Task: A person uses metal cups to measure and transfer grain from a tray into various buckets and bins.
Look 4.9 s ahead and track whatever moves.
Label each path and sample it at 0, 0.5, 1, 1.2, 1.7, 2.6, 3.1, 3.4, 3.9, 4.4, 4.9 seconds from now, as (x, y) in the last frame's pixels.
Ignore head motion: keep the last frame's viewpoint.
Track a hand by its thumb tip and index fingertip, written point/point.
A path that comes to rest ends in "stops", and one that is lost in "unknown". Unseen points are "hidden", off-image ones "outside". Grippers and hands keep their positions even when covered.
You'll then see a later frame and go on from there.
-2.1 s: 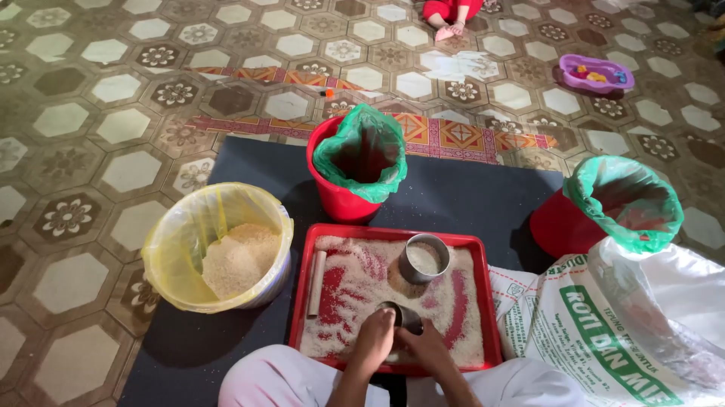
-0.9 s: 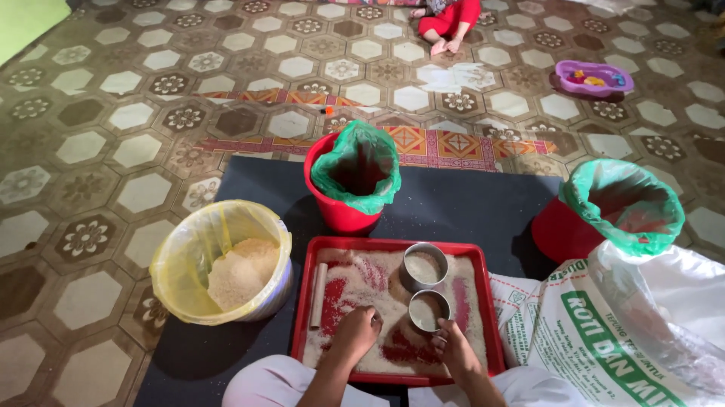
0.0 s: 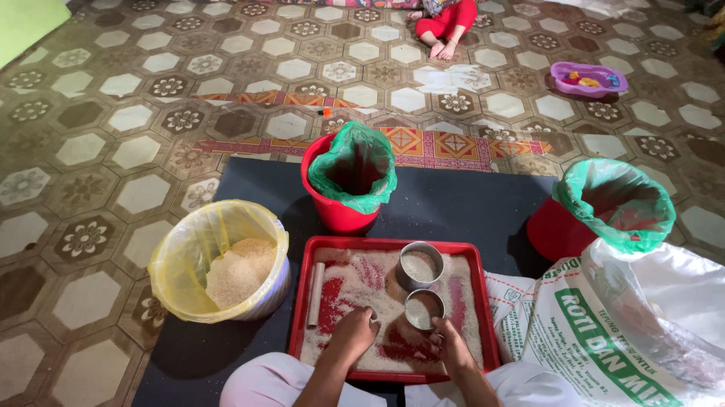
small steel cup: (424, 310) (427, 311) (467, 275) (463, 256) (443, 250) (364, 301) (385, 303) (386, 302) (387, 302) (390, 299) (396, 294)
large steel measuring mug: (419, 266) (419, 266) (419, 266) (419, 266) (419, 266) (426, 275) (442, 310) (443, 312) (438, 307) (446, 299) (447, 302)
left hand: (374, 326)/(372, 321) (377, 325)/(373, 325) (385, 325)/(380, 320) (384, 325)/(380, 319) (383, 327)/(379, 316) (377, 322)/(356, 280) (389, 330)/(375, 285) (388, 325)/(376, 283) (388, 325)/(377, 282) (390, 323)/(377, 287) (431, 338)/(400, 277)
right hand: (439, 322)/(429, 321) (443, 323)/(432, 321) (471, 292)/(497, 284) (456, 279)/(499, 258) (444, 278)/(468, 248) (432, 288)/(437, 297) (460, 320)/(448, 326) (457, 328)/(450, 322) (457, 312)/(445, 322) (474, 305)/(452, 302) (479, 311)/(458, 298)

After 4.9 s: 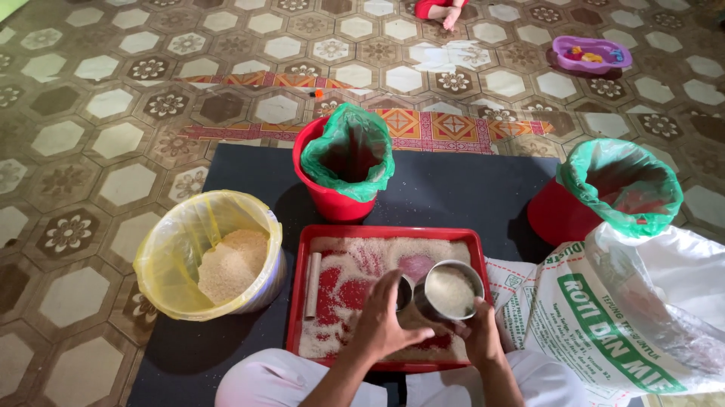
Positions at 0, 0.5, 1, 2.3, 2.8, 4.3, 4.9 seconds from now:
large steel measuring mug: (449, 293) (426, 314) (426, 311) (457, 284) (455, 284) (453, 287) (467, 282)
short pale leveling pipe: (313, 285) (313, 285) (313, 285) (316, 280) (322, 284) (352, 308) (358, 313)
left hand: (432, 331)/(399, 269) (441, 349)/(411, 284) (435, 346)/(409, 282) (328, 315)/(316, 302) (322, 305)/(323, 303) (354, 314)/(355, 314) (358, 318)/(362, 316)
right hand: (482, 301)/(459, 288) (457, 325)/(429, 309) (450, 331)/(424, 312) (478, 299)/(466, 287) (474, 297)/(460, 288) (472, 301)/(462, 288) (478, 295)/(488, 284)

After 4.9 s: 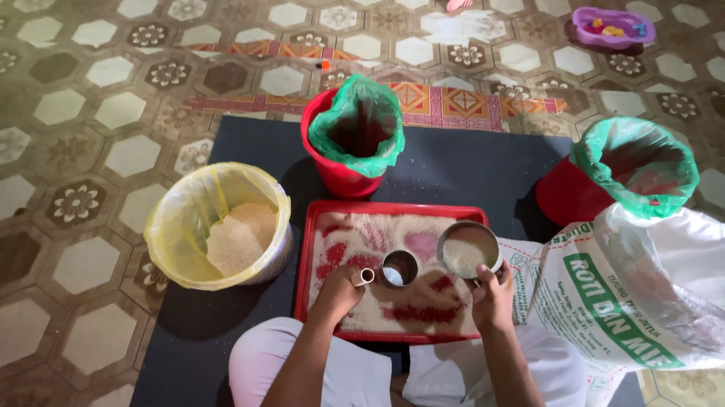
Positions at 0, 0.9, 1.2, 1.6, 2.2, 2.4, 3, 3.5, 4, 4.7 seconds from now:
large steel measuring mug: (469, 251) (473, 247) (472, 244) (471, 241) (472, 240) (471, 240) (473, 238) (475, 236) stops
right hand: (479, 264)/(490, 254) (464, 267)/(505, 246) (461, 266)/(509, 243) (455, 265)/(508, 242) (451, 267)/(510, 240) (452, 266)/(512, 238) (450, 265)/(511, 235) (452, 264)/(516, 234) stops

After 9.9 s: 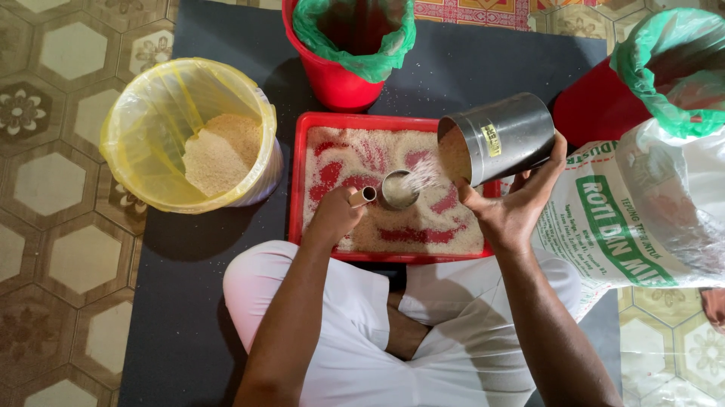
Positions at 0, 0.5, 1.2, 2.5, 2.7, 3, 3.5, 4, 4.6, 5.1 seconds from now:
right hand: (446, 183)/(552, 135) (445, 182)/(552, 132) (449, 180)/(558, 130) (449, 174)/(565, 124) (449, 174)/(566, 124) (449, 175)/(564, 125) stops

